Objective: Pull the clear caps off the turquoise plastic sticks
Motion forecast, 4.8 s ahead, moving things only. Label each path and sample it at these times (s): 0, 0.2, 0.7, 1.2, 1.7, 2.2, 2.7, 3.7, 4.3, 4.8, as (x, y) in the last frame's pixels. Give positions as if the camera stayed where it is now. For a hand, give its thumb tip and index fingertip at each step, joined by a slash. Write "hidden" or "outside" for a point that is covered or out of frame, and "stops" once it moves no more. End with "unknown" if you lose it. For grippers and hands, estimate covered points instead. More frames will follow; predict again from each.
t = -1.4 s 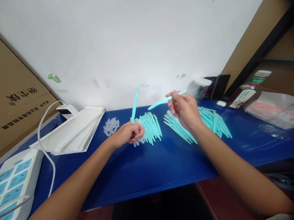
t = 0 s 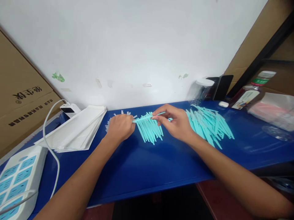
turquoise plastic stick: (148, 117) (149, 114) (150, 114) (149, 115) (161, 100) (158, 124) hidden hidden hidden hidden
handful of clear caps: (128, 114) (124, 113) (127, 114) (127, 113) (124, 112) (121, 111) hidden hidden hidden hidden
left hand: (131, 121)/(129, 124) (128, 118)/(125, 122) (133, 122)/(131, 127) (133, 120)/(130, 125) (126, 116)/(124, 120) (120, 112)/(119, 117) (114, 116)/(112, 121) (113, 119)/(113, 124) (113, 121)/(114, 126) (114, 123)/(112, 126)
right hand: (153, 118)/(154, 117) (158, 112)/(159, 113) (157, 111)/(157, 111) (156, 112)/(156, 113) (166, 100)/(168, 102) (158, 123)/(159, 124) (156, 120)/(158, 124) (157, 118)/(160, 121) stops

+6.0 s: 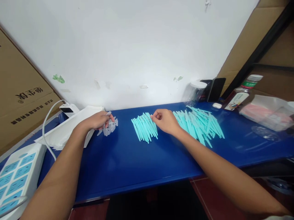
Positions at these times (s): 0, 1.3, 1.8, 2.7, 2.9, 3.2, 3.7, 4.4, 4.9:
left hand: (112, 120)/(113, 123) (107, 120)/(105, 125) (109, 116)/(109, 121) (112, 116)/(111, 120) (111, 116)/(111, 120) (112, 117)/(111, 121) (109, 116)/(110, 121) (102, 121)/(102, 123) (102, 124)/(100, 124)

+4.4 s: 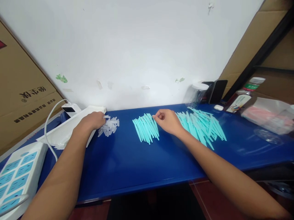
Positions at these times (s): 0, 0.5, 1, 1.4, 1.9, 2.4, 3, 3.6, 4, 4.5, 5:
bunch of turquoise plastic sticks: hidden hidden hidden hidden hidden (188, 130) (182, 118) (156, 125) (151, 124) (153, 127) (154, 129)
left hand: (104, 121)/(103, 123) (103, 124)/(102, 124) (110, 117)/(103, 122) (112, 116)/(106, 119) (127, 111)/(125, 113) (130, 114)/(126, 119) (137, 116)/(132, 123) (168, 142)/(164, 152) (161, 134)/(151, 139) (160, 138)/(154, 141) (160, 141)/(156, 140)
right hand: (154, 117)/(157, 120) (154, 116)/(157, 120) (154, 116)/(158, 120) (154, 116)/(158, 120) (173, 104)/(175, 107) (166, 123)/(173, 118) (170, 106)/(173, 107) (157, 108)/(155, 110) (152, 115)/(155, 115) (162, 104)/(154, 104) (159, 107)/(155, 111)

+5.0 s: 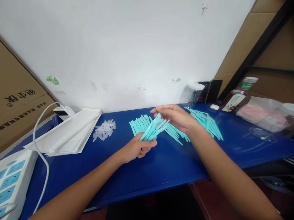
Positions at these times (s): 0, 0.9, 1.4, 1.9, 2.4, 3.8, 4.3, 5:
bunch of turquoise plastic sticks: (151, 131) (150, 137) (151, 140) (149, 141) (147, 139) (148, 137) stops
left hand: (157, 144)/(153, 143) (151, 147)/(152, 147) (159, 151)/(149, 153) (164, 153)/(143, 153) (163, 146)/(145, 145) (154, 142)/(151, 152) (153, 140)/(154, 150) (150, 139)/(153, 150)
right hand: (155, 109)/(151, 113) (148, 128)/(153, 132) (141, 138)/(145, 141) (142, 134)/(156, 141) (145, 124)/(159, 133) (146, 120)/(163, 125) (147, 118)/(165, 124) (149, 117)/(162, 123)

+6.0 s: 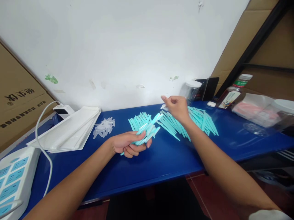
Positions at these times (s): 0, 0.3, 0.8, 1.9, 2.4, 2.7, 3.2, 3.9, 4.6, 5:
bunch of turquoise plastic sticks: (146, 133) (152, 149) (143, 134) (135, 121) (135, 120) (136, 120) (136, 120) (138, 118) (123, 112) (106, 106)
handful of clear caps: (164, 108) (130, 122) (105, 124) hidden hidden hidden hidden hidden hidden hidden
clear plastic cap: hidden hidden hidden hidden hidden hidden hidden (149, 116) (152, 114) (119, 127)
left hand: (147, 133)/(148, 148) (155, 149)/(152, 171) (146, 133)/(147, 148) (143, 119)/(141, 130) (144, 120)/(140, 129) (142, 118)/(141, 128) (142, 118)/(141, 127) (143, 120)/(140, 125) (125, 109)/(125, 117) (110, 101)/(114, 112)
right hand: (161, 97)/(169, 109) (120, 117)/(135, 119) (106, 111)/(111, 117) (143, 120)/(147, 124) (142, 119)/(145, 121) (142, 119)/(145, 119) (142, 118)/(146, 120) (142, 115)/(146, 120) (151, 106)/(151, 112) (119, 119)/(121, 123)

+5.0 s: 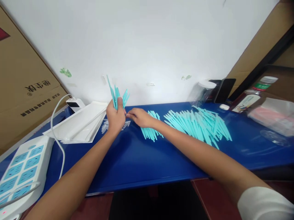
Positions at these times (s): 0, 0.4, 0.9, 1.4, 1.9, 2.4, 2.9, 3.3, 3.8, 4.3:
bunch of turquoise plastic sticks: (117, 101) (141, 111) (146, 117) (145, 117) (146, 115) (148, 117) (140, 111) (121, 100) (140, 113) (140, 113)
clear plastic cap: hidden hidden hidden hidden (157, 103) (160, 103) (156, 110) (131, 127) hidden hidden
left hand: (121, 97)/(123, 108) (147, 110)/(146, 122) (153, 120)/(147, 128) (151, 118)/(145, 126) (150, 117)/(145, 126) (153, 118)/(147, 131) (146, 112)/(144, 121) (130, 98)/(130, 105) (145, 108)/(144, 120) (145, 109)/(147, 124)
right hand: (128, 115)/(129, 119) (156, 99)/(154, 101) (149, 110)/(150, 111) (150, 111)/(151, 112) (155, 107)/(155, 107) (162, 101)/(163, 102) (155, 108)/(157, 111) (134, 112)/(135, 114) (140, 119)/(147, 116) (144, 115)/(148, 115)

